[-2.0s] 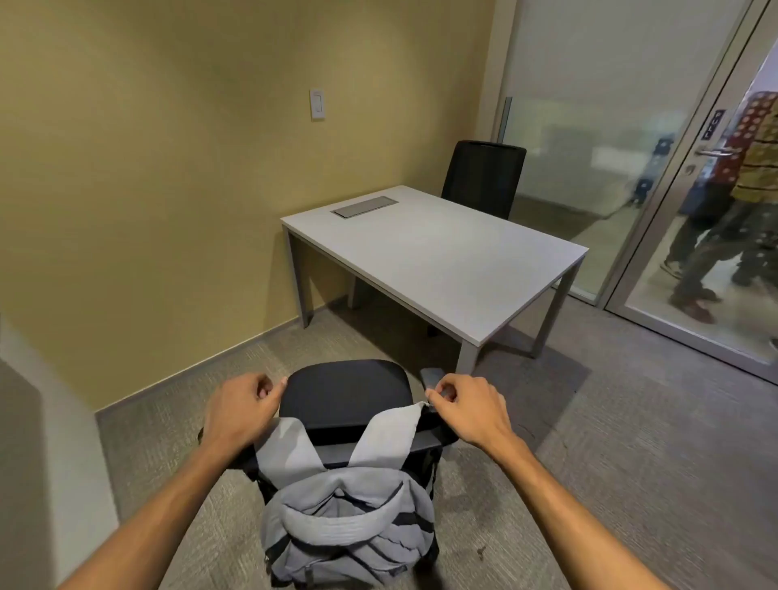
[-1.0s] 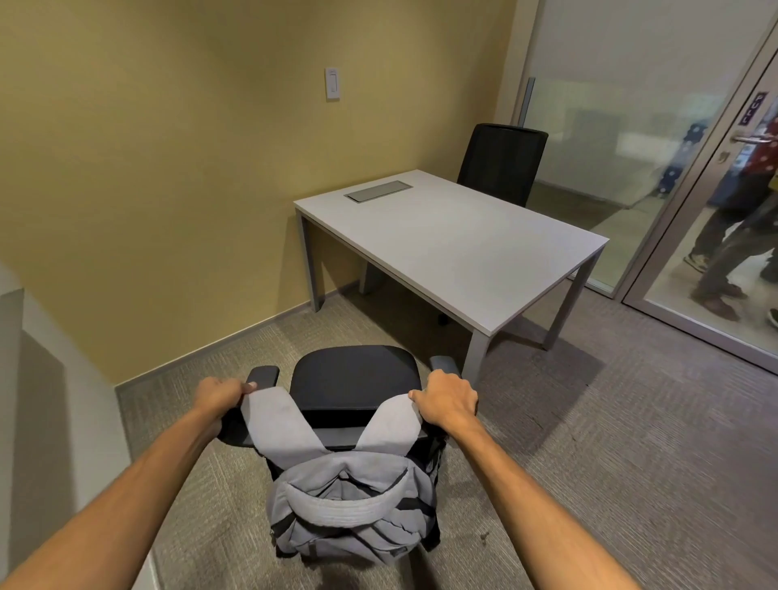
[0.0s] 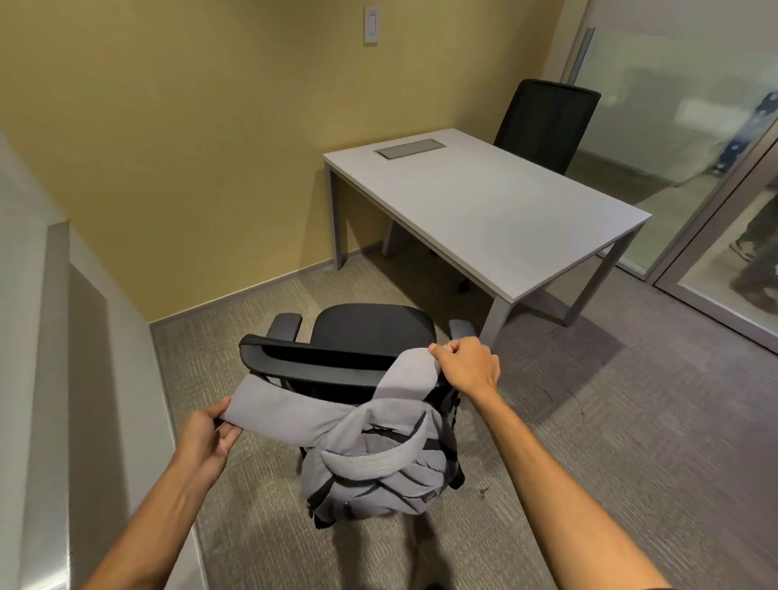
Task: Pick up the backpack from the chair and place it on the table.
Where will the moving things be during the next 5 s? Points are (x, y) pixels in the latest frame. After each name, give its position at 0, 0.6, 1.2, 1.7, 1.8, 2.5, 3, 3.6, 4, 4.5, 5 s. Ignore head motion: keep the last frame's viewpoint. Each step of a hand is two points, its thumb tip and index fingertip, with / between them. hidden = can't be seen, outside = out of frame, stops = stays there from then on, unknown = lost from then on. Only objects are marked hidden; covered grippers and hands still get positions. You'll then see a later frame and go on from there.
gray backpack: (379, 456) (468, 454) (552, 416) (621, 402) (624, 393) (597, 350) (599, 331) (629, 289) (641, 231) (537, 153) (357, 122)
left hand: (229, 407)/(238, 398) (328, 394)/(328, 399) (499, 481)/(469, 400) (522, 346)/(534, 358) (530, 325)/(545, 343) (522, 221)/(534, 224) (519, 181)/(512, 193) (540, 273)/(520, 279) (535, 183)/(529, 192) (442, 138)/(443, 138) (306, 120)/(311, 127)
right hand: (434, 345)/(452, 371) (527, 329)/(524, 343) (662, 231)/(667, 249) outside outside (711, 310)/(652, 302) (681, 292)/(666, 324) (716, 210)/(727, 259) (695, 210)/(701, 202) (591, 152)/(599, 157) (424, 109)/(436, 127)

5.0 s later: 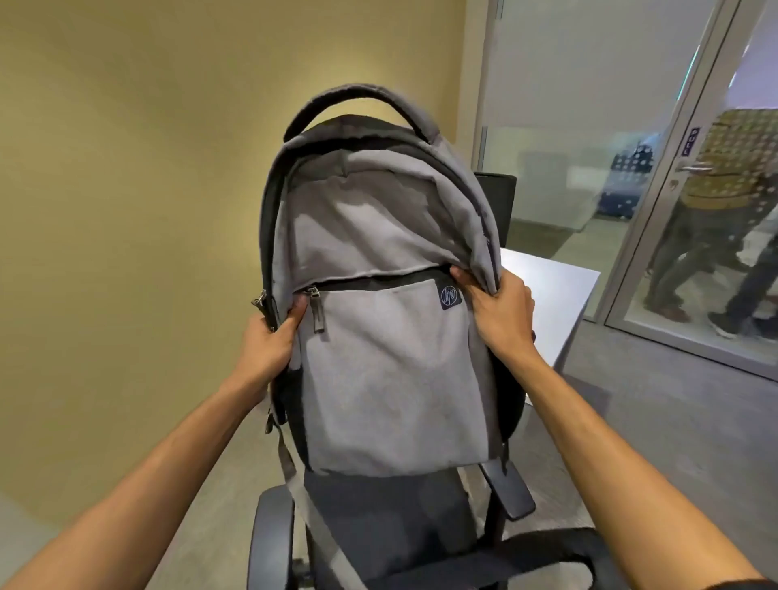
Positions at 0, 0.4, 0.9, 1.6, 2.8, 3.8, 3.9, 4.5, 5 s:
gray backpack: (389, 298) (356, 301) (347, 306) (301, 258) (305, 221) (309, 228) stops
left hand: (304, 293)/(307, 295) (288, 302)/(279, 301) (276, 290)/(278, 296) (240, 241)/(245, 252) (277, 212)/(272, 226) (287, 220)/(283, 229) (284, 220)/(275, 223) (277, 242)/(275, 238) (285, 273)/(288, 273)
right hand: (458, 262)/(465, 274) (408, 256)/(422, 272) (380, 266)/(397, 286) (317, 229)/(333, 248) (318, 194)/(331, 207) (324, 206)/(340, 203) (327, 207)/(338, 206) (321, 213)/(328, 217) (327, 262)/(335, 269)

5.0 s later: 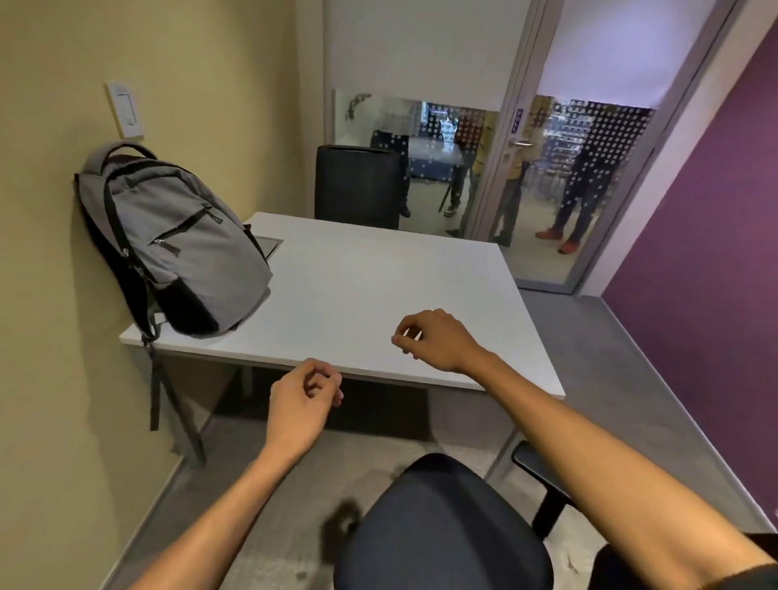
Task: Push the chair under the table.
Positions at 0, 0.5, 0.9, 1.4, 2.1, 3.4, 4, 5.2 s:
black office chair with armrests: (456, 541) (456, 541) (456, 541) (456, 541) outside outside (500, 549) (375, 408)
left hand: (333, 380)/(339, 379) (397, 406)/(405, 408) (517, 496)/(522, 498) outside outside outside (594, 586)/outside (354, 354)/(328, 369)
right hand: (394, 336)/(397, 341) (445, 367)/(446, 369) (564, 441)/(553, 435) outside outside outside/(688, 554) outside/(593, 513) (405, 400)/(407, 369)

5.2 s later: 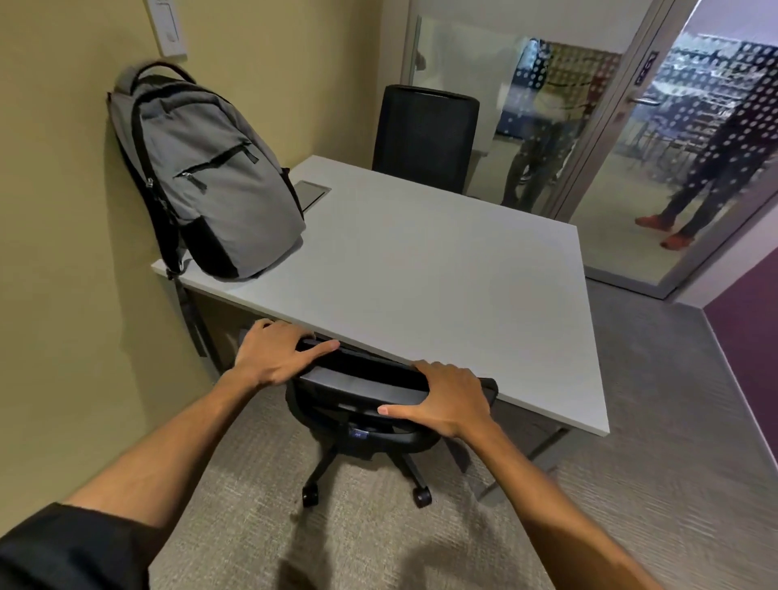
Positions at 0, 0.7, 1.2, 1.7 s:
black office chair with armrests: (362, 399) (340, 347) (329, 348) (326, 358)
left hand: (336, 339)/(315, 347) (317, 294)/(303, 302) (316, 294)/(303, 301) (320, 290)/(315, 282)
right hand: (380, 409)/(403, 366) (347, 354)/(383, 335) (347, 355)/(383, 328) (349, 338)/(397, 289)

